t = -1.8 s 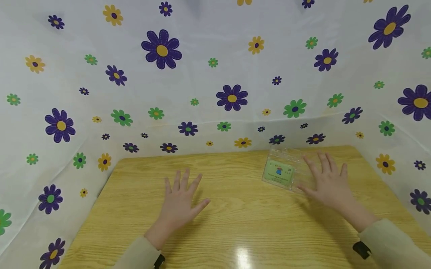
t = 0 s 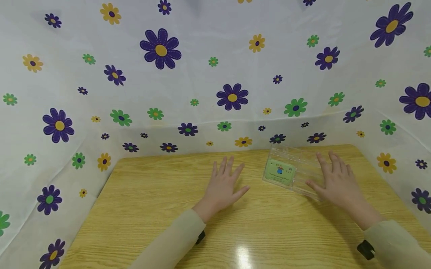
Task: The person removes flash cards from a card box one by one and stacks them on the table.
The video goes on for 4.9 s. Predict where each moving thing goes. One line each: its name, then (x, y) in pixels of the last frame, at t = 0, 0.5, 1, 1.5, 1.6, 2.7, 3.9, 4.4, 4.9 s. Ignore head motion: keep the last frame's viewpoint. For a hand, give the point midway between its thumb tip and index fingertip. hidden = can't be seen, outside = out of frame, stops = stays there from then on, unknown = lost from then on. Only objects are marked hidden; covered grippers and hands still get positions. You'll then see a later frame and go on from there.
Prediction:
clear plastic card box: (292, 170) (292, 170) (292, 170) (292, 170) (292, 170) (276, 171) (262, 172) (259, 174) (254, 176)
green Thanksgiving Day flash card: (279, 173) (279, 173) (279, 173) (279, 173) (279, 173) (265, 176) (253, 179) (250, 180) (246, 182)
right hand: (298, 165) (298, 165) (296, 165) (298, 166) (298, 166) (284, 166) (272, 167) (268, 167) (264, 168)

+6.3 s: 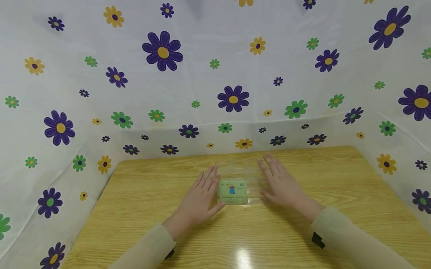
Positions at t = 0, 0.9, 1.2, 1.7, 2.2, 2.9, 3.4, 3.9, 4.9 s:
clear plastic card box: (241, 185) (237, 187) (235, 189) stops
green Thanksgiving Day flash card: (233, 191) (229, 195) (228, 197) stops
right hand: (250, 173) (247, 176) (246, 177) (244, 178) (240, 177) stops

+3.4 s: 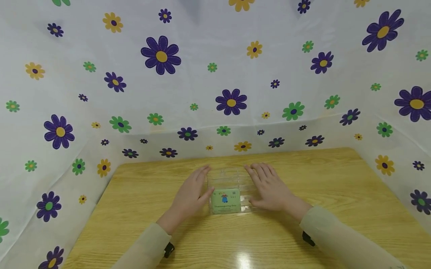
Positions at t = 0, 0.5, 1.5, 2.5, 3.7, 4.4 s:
green Thanksgiving Day flash card: (226, 201) (226, 201) (226, 201) (226, 201) (220, 194) (214, 188)
left hand: (206, 174) (200, 172) (205, 186) (207, 188) (203, 179) (196, 174)

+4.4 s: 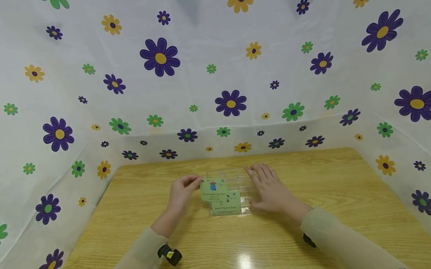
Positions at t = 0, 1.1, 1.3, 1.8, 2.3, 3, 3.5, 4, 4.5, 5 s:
green Thanksgiving Day flash card: (214, 190) (198, 188) (196, 190) (192, 196) (190, 202) (187, 203) (193, 211) stops
left hand: (196, 176) (180, 176) (178, 177) (175, 183) (174, 188) (173, 191) (172, 191) (175, 189) (179, 187) (184, 187)

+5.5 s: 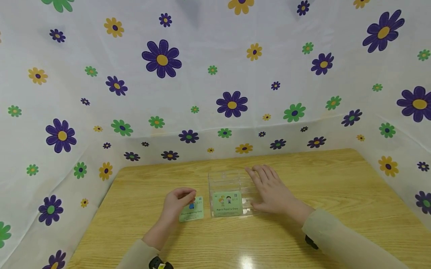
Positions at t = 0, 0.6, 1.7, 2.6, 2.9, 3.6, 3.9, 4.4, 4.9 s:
left hand: (190, 188) (196, 189) (205, 190) (208, 191) (207, 190) (207, 190) (207, 189) (205, 186) (204, 185)

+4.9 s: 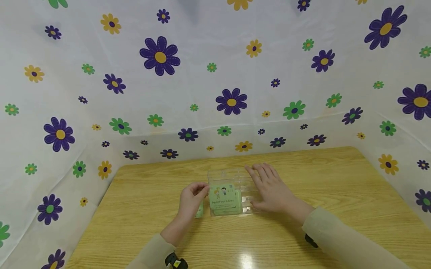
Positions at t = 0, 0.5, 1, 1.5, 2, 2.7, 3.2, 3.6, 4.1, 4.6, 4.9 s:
green April Fool's Day flash card: (222, 197) (221, 195) (219, 194) (213, 194) (206, 193) (197, 193) (193, 196) (191, 199) (188, 202) stops
left hand: (203, 184) (202, 183) (200, 181) (195, 180) (188, 181) (179, 180) (175, 183) (173, 185) (172, 188) stops

